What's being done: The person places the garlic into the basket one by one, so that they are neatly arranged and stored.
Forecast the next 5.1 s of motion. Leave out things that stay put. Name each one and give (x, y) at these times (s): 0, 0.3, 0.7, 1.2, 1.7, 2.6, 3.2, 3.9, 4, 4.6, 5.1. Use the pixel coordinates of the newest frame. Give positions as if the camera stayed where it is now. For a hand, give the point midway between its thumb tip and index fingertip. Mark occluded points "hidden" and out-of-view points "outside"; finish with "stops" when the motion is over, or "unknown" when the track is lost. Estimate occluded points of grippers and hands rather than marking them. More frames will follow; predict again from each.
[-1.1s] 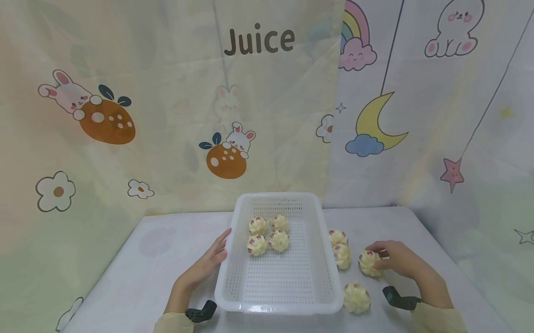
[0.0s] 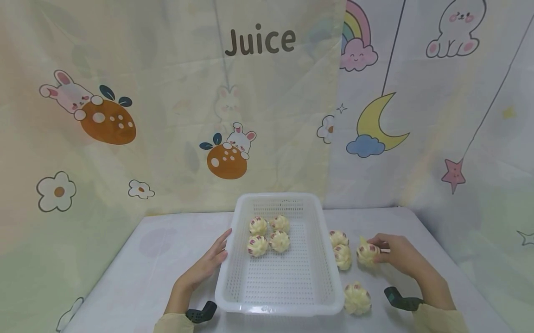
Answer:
cream garlic bulb with purple spots: (368, 253) (366, 248) (361, 243) (355, 239) (341, 242) (321, 249) (305, 240) (273, 228) (271, 229) (269, 247) (266, 264)
right hand: (373, 256) (372, 251) (368, 246) (363, 243) (350, 245) (327, 253) (310, 241) (277, 229) (276, 232) (274, 245) (273, 262)

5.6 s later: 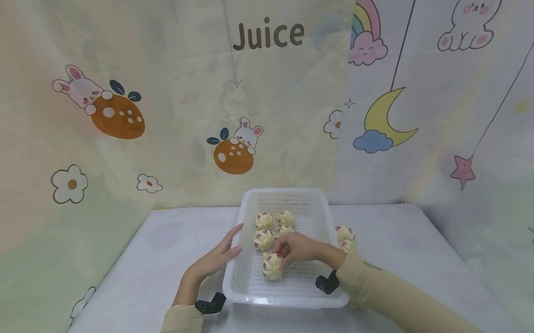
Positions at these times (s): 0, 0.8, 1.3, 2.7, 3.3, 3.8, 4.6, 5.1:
cream garlic bulb with purple spots: (273, 266) (269, 263) (266, 263) (259, 266) (259, 262) stops
right hand: (279, 264) (275, 261) (268, 259) (263, 262) (262, 258) (263, 256) (295, 224) (351, 233)

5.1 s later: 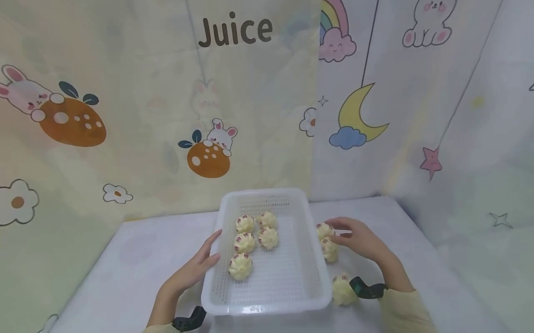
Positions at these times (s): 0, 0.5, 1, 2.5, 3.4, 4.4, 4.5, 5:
cream garlic bulb with purple spots: (330, 250) (330, 250) (330, 250) (329, 254) (332, 256) (334, 237) (332, 235) (329, 230)
right hand: (330, 231) (332, 239) (334, 243) (332, 253) (337, 255) (340, 237) (339, 236) (337, 231)

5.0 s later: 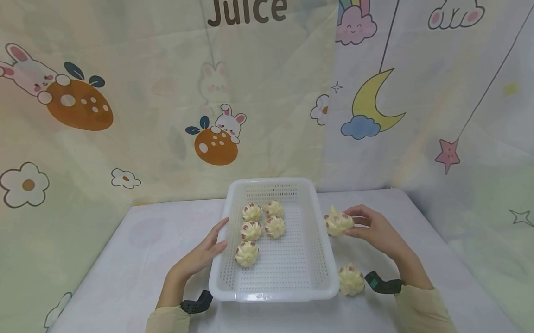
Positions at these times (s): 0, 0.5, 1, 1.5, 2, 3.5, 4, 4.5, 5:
cream garlic bulb with purple spots: (339, 223) (335, 223) (324, 227) (311, 233) (304, 237) (277, 243) (279, 250) stops
right hand: (347, 224) (342, 225) (331, 228) (319, 234) (310, 238) (282, 241) (285, 246) stops

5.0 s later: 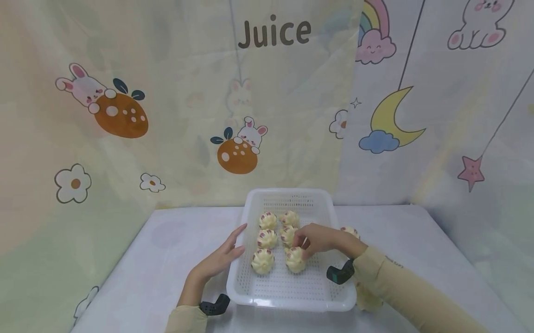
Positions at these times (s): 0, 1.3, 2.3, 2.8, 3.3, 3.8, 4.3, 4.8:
right hand: (301, 256) (296, 254) (302, 235) (344, 224) (366, 224) (359, 231) (352, 234) (352, 235)

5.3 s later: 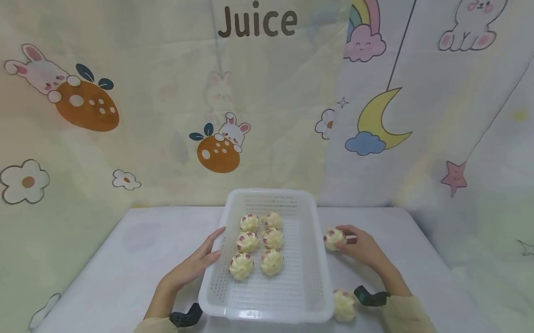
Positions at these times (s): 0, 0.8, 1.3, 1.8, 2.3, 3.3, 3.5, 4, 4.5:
cream garlic bulb with purple spots: (335, 240) (333, 231) (323, 237) (310, 246) (295, 260) (267, 293) (267, 294) (265, 294) (255, 296)
right hand: (339, 238) (338, 229) (327, 237) (315, 248) (299, 260) (269, 295) (270, 297) (267, 297) (260, 297)

